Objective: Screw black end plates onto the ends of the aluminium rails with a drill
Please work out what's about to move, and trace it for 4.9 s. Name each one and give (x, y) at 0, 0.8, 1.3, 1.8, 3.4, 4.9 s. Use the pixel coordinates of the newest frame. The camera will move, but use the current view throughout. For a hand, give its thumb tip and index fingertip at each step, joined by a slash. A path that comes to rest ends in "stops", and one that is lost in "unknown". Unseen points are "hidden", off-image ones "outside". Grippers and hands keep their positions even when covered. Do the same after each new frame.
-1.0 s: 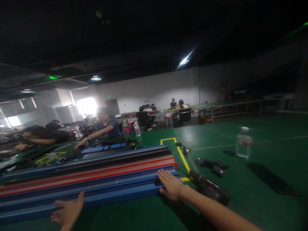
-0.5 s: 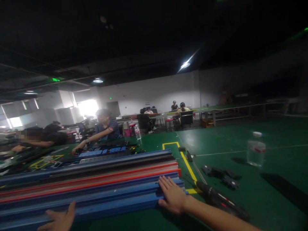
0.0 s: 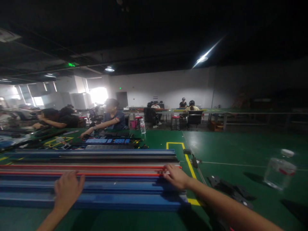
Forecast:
blue aluminium rail with silver channel: (91, 153) (92, 152) (92, 153) (91, 152) (96, 150) (85, 143)
left hand: (85, 176)/(81, 172) (123, 155)/(122, 155) stops
right hand: (164, 175)/(164, 169) (162, 155)/(163, 153) (164, 153)/(165, 151) (164, 152)/(165, 151) (165, 152)/(166, 150) (173, 153)/(174, 151)

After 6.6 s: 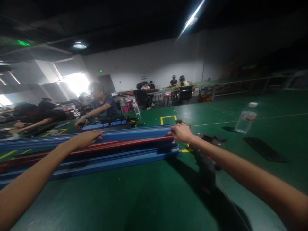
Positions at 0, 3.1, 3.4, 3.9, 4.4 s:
blue aluminium rail with silver channel: (89, 138) (97, 180) (105, 165) stops
left hand: (97, 136)/(101, 136) (73, 189)/(79, 188) (100, 159)/(100, 157) (123, 133)/(121, 136) (121, 133)/(121, 136)
right hand: (169, 134)/(173, 133) (172, 175)/(173, 173) (168, 165)/(169, 161) unknown

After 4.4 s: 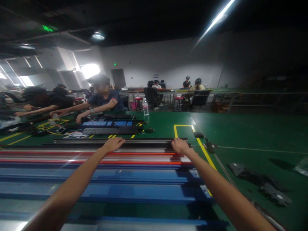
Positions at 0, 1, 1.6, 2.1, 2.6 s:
black aluminium rail: (103, 146) (101, 146) (98, 146) stops
left hand: (124, 141)/(123, 142) (124, 141)/(123, 143) (116, 144)/(119, 143) (114, 145)/(119, 144) (121, 144)/(120, 141)
right hand: (172, 146)/(173, 142) (170, 146)/(171, 143) (170, 144)/(170, 141) (169, 144)/(170, 141) (168, 141)/(169, 138)

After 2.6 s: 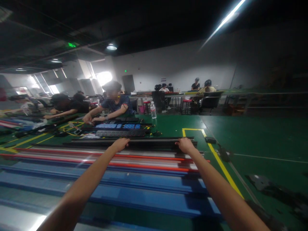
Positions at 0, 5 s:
left hand: (130, 146)/(129, 144) (119, 144)/(119, 141)
right hand: (177, 145)/(178, 142) (168, 146)/(170, 144)

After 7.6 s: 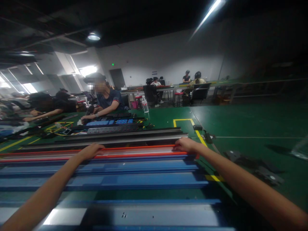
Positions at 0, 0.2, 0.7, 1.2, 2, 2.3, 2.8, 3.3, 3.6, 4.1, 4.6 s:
red aluminium rail: (96, 153) (97, 153) (100, 148) (101, 148) (96, 150) stops
dark blue aluminium rail: (96, 167) (96, 167) (96, 167) (96, 167) (99, 165) (100, 162) (101, 161) (91, 167) stops
blue aluminium rail: (96, 182) (96, 182) (96, 182) (96, 182) (96, 182) (96, 182) (96, 182) (97, 187) (93, 183) (96, 176) (110, 177)
left hand: (104, 152)/(105, 151) (103, 150)/(105, 150) (105, 145)/(107, 140) (105, 143)/(105, 138) (94, 158)/(95, 158) (99, 153)/(98, 145) (102, 151)/(99, 147) (138, 172)/(140, 169) (139, 168)/(141, 165) (141, 160)/(141, 154) (136, 195)/(135, 182)
right hand: (174, 150)/(177, 149) (174, 148)/(175, 146) (175, 141)/(175, 134) (174, 139)/(176, 133) (182, 160)/(182, 155) (183, 154)/(182, 148) (183, 148)/(182, 141) (184, 174)/(184, 169) (183, 167)/(183, 161) (183, 160)/(183, 153) (186, 189)/(188, 173)

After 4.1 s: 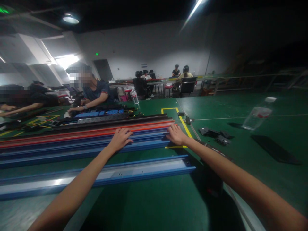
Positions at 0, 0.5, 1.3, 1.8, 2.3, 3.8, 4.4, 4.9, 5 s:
blue aluminium rail with silver channel: (96, 178) (96, 178) (67, 179) (90, 174) (106, 172) (90, 174) stops
blue aluminium rail: (94, 150) (106, 148) stops
black cordless drill: (214, 168) (214, 168) (214, 168) (214, 168) (220, 158) (226, 159) stops
black end plate: hidden hidden hidden hidden hidden (219, 139) (175, 169) (177, 168) (178, 168)
left hand: (132, 139)/(133, 134) (129, 158)/(128, 152) (119, 172)/(116, 157) (141, 175)/(142, 156) (155, 172)/(152, 157) (151, 174)/(149, 159) stops
right hand: (167, 136)/(167, 131) (166, 150)/(169, 142) (163, 176)/(166, 156) (199, 189)/(198, 176) (217, 194)/(218, 196) (222, 144)/(221, 145) (177, 165)/(180, 170) (182, 182)/(173, 162) (182, 181)/(173, 163)

